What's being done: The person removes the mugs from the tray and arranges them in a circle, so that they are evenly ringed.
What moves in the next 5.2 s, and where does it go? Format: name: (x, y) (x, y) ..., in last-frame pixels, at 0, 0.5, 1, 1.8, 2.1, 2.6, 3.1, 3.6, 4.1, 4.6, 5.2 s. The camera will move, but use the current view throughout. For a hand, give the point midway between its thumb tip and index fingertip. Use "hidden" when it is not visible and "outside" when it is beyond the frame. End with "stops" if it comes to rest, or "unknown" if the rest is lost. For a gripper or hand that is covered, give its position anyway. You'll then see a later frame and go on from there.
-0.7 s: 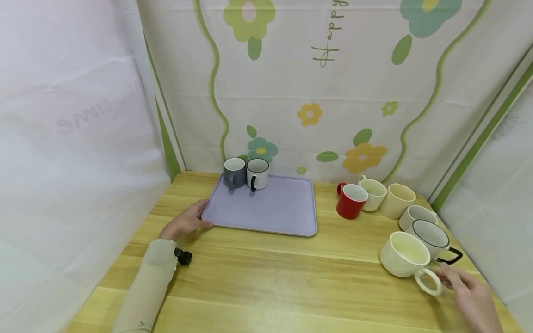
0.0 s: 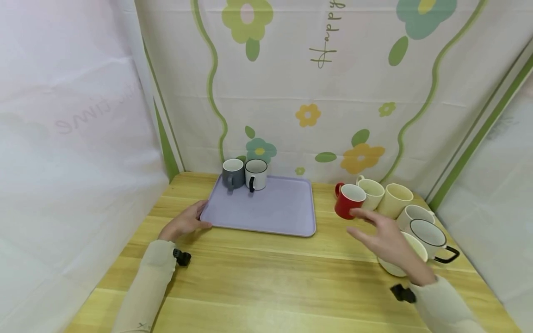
white mug with black rim and handle: (256, 175) (256, 175) (256, 175) (254, 193) (263, 201) (308, 210) (344, 231) (362, 238) (367, 238) stops
right hand: (350, 222) (272, 196) (251, 188) (252, 200) (262, 208) (301, 221) (334, 239) (353, 249) (357, 250) (361, 256) (333, 226)

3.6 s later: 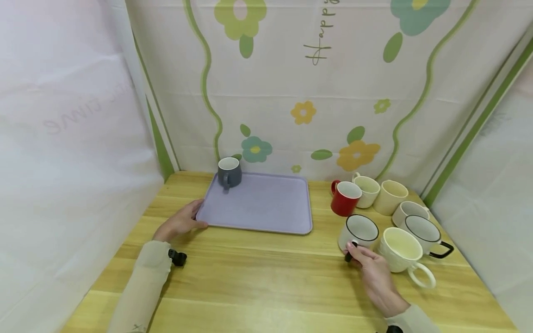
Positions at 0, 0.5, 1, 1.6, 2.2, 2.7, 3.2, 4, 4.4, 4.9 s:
dark gray mug: (230, 172) (230, 172) (230, 172) (230, 172) (230, 172) (230, 172) (228, 178) (264, 197) (308, 207) (335, 213)
right hand: (349, 247) (353, 247) (357, 252) (329, 223) (242, 191) (224, 185) (220, 189) (255, 205) (296, 214) (318, 218)

